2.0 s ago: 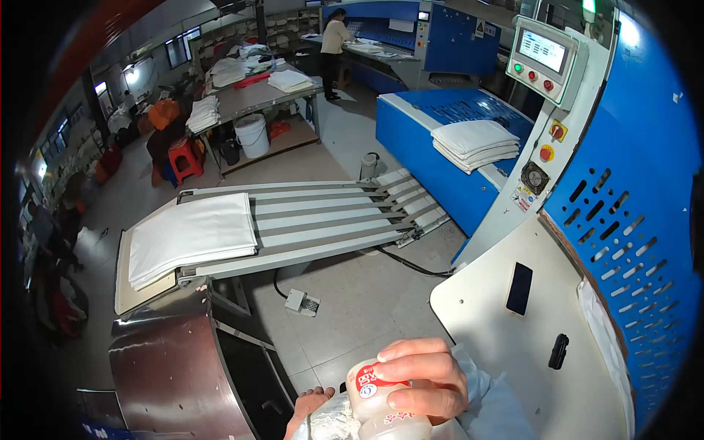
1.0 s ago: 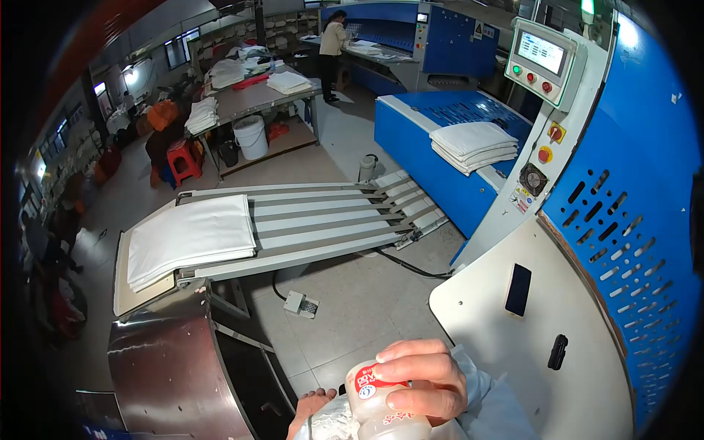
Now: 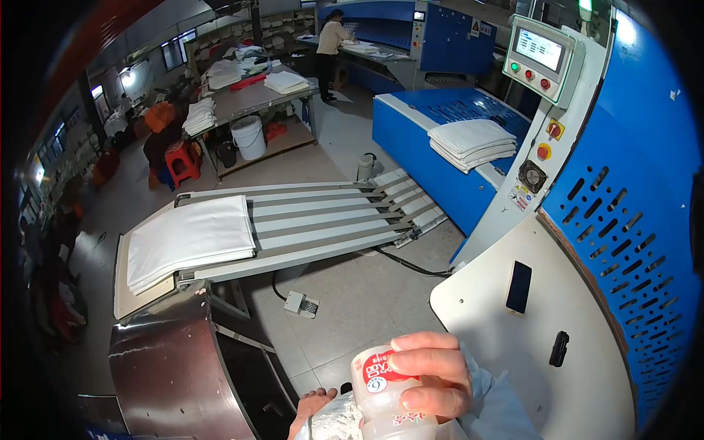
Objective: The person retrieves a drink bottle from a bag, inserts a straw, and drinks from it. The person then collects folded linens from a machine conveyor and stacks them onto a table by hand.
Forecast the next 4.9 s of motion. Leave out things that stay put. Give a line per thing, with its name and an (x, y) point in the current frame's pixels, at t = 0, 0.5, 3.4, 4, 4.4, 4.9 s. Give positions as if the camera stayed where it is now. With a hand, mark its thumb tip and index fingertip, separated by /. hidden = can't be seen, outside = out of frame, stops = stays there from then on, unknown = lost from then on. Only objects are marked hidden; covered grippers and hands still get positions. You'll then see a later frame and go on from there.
small plastic drink bottle with red label: (393, 397) (397, 400) (452, 382) (468, 370) (450, 372) (458, 375)
right hand: (364, 422)/(389, 395) (351, 397)/(400, 403) (422, 391)/(454, 376) (432, 382)/(486, 371) (440, 392)/(461, 377) (442, 394)/(470, 375)

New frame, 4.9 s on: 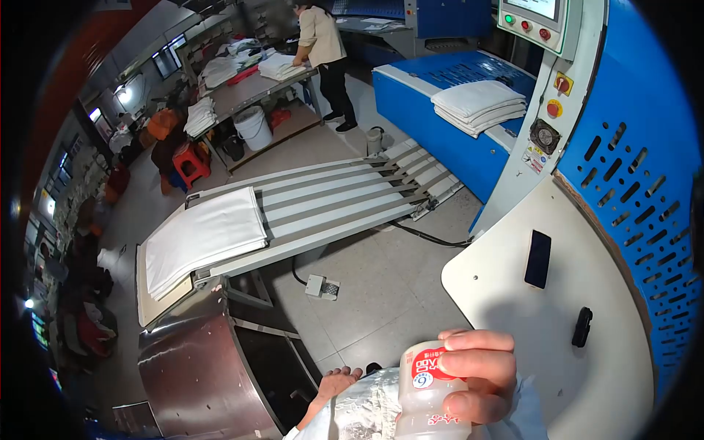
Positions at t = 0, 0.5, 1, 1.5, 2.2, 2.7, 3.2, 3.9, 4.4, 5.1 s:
small plastic drink bottle with red label: (433, 394) (581, 312) (637, 253) (646, 251) (642, 241) (619, 258) (615, 237) (601, 298) (561, 343) (520, 278)
left hand: (360, 386)/(355, 377) (364, 385)/(359, 377) (377, 378)/(372, 371) (393, 376)/(388, 369) (403, 371)/(400, 367) (409, 364)/(405, 361) (419, 354)/(414, 353) (418, 358)/(413, 359) (417, 367)/(407, 362) (391, 381)/(383, 376)
right hand: (417, 411)/(443, 399) (430, 404)/(504, 386) (480, 378)/(569, 350) (518, 360)/(597, 320) (537, 349)/(599, 305) (546, 327)/(566, 305) (543, 323)/(602, 274) (536, 349)/(602, 300) (502, 376)/(569, 330) (495, 299)/(517, 273)

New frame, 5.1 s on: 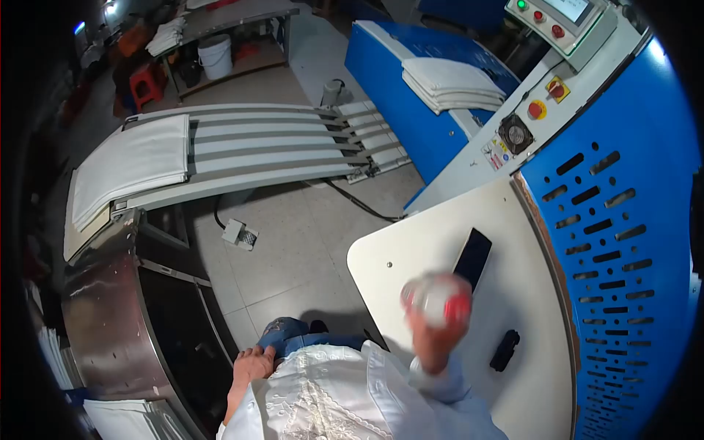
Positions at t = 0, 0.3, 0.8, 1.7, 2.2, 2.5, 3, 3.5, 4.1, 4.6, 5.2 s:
small plastic drink bottle with red label: (438, 301) (431, 253) (369, 238) hidden hidden hidden hidden hidden hidden hidden hidden
stack of folded white linens: (130, 162) (130, 162) (130, 162) (130, 162) (96, 184) (98, 186) (91, 259) (81, 304) (84, 311) (92, 310) (90, 306)
left hand: (276, 362)/(268, 353) (255, 352)/(254, 347) (172, 321)/(169, 310) (95, 241)/(98, 241) (76, 209)/(69, 208) (80, 205)/(80, 216) (103, 279)/(114, 299) (124, 283)/(129, 288) (114, 336)/(120, 345) (122, 332)/(126, 339) (122, 338)/(125, 345)
right hand: (401, 308)/(439, 283) (416, 262)/(436, 252) (262, 287)/(279, 275) (104, 174)/(101, 169) (100, 161)/(104, 151) (93, 165)/(97, 156) (75, 254)/(73, 252) (110, 345)/(104, 351) (99, 259)/(98, 246) (110, 245)/(114, 238) (97, 244)/(100, 239)

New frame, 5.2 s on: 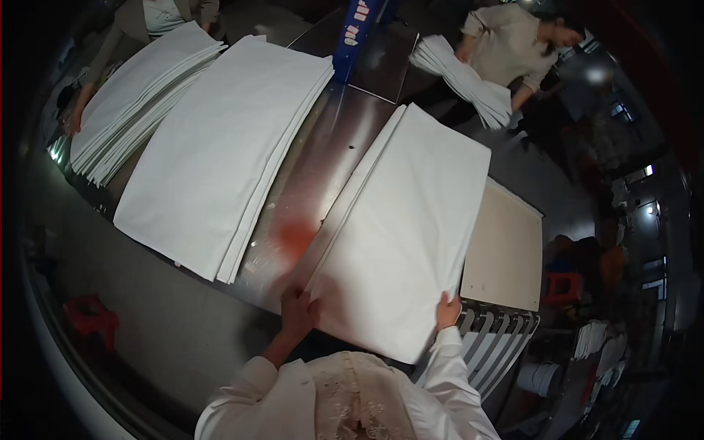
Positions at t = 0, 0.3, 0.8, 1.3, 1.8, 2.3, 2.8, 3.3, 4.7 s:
folded white linen: (401, 231) (397, 229) (430, 231) (409, 217) (286, 93) (246, 145) (214, 149) stops
folded white linen: hidden hidden hidden hidden hidden (358, 145) (358, 145) (398, 237) (240, 80)
left hand: (317, 302)/(308, 298) (323, 298)/(310, 289) (420, 301)/(407, 297) (337, 267)/(334, 264) (86, 169)/(100, 162) (128, 189)/(132, 189) (122, 191)/(120, 192) (321, 301)/(316, 289) (84, 174)/(102, 169)
right hand: (445, 292)/(448, 293) (437, 295)/(438, 301) (455, 281)/(443, 289) (455, 203)/(459, 204) (342, 24)/(354, 30) (292, 130)/(302, 136) (307, 195)/(325, 182) (424, 308)/(431, 312) (334, 19)/(339, 19)

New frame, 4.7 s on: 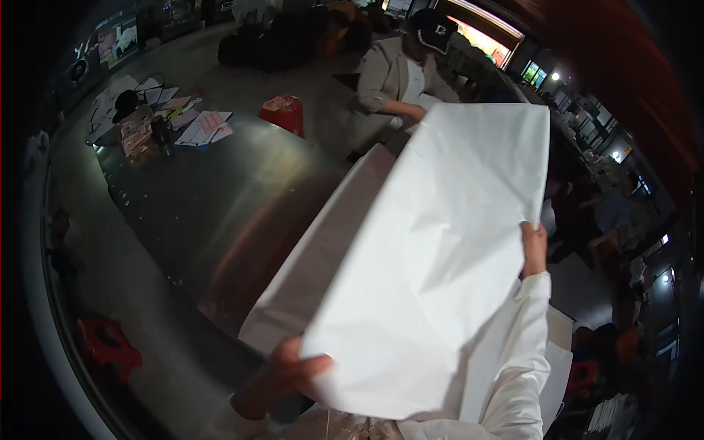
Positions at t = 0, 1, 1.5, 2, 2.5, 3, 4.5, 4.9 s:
stack of folded white linens: (495, 352) (484, 351) (494, 356) (477, 351) (496, 353) (496, 336) (362, 274) (383, 230)
folded white linen: (440, 253) (356, 272) (356, 272) (356, 272) (356, 272) (356, 272) hidden hidden
left hand: (326, 358)/(336, 344) (426, 396)/(422, 387) (500, 398)/(499, 393) (426, 407)/(420, 400) (519, 406)/(515, 405) (499, 425)/(491, 424) (276, 290)/(275, 293) (400, 370)/(395, 354)
right hand: (522, 225)/(520, 219) (482, 396)/(494, 392) (522, 357)/(523, 354) (497, 383)/(505, 383) (507, 372)/(498, 370) (537, 305)/(538, 296) (414, 292)/(426, 295) (442, 383)/(446, 375)

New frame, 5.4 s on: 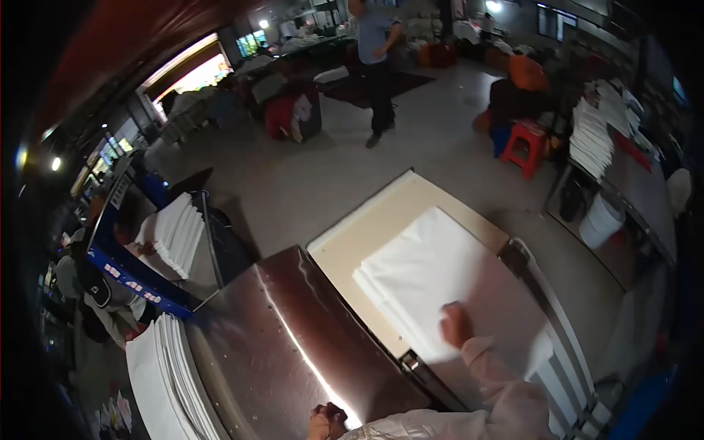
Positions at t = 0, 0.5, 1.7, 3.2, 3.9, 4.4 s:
stack of folded white linens: (451, 291) (431, 268) (269, 382) (231, 402) stops
folded white linen: hidden hidden (275, 378) outside outside outside
left hand: (343, 422)/(338, 414) (381, 277)/(373, 255) outside unknown
right hand: (444, 321)/(444, 311) (463, 257)/(471, 249) (251, 421)/(239, 416) (168, 412)/(171, 405) (145, 439)/(136, 433) (271, 437)/(274, 428)

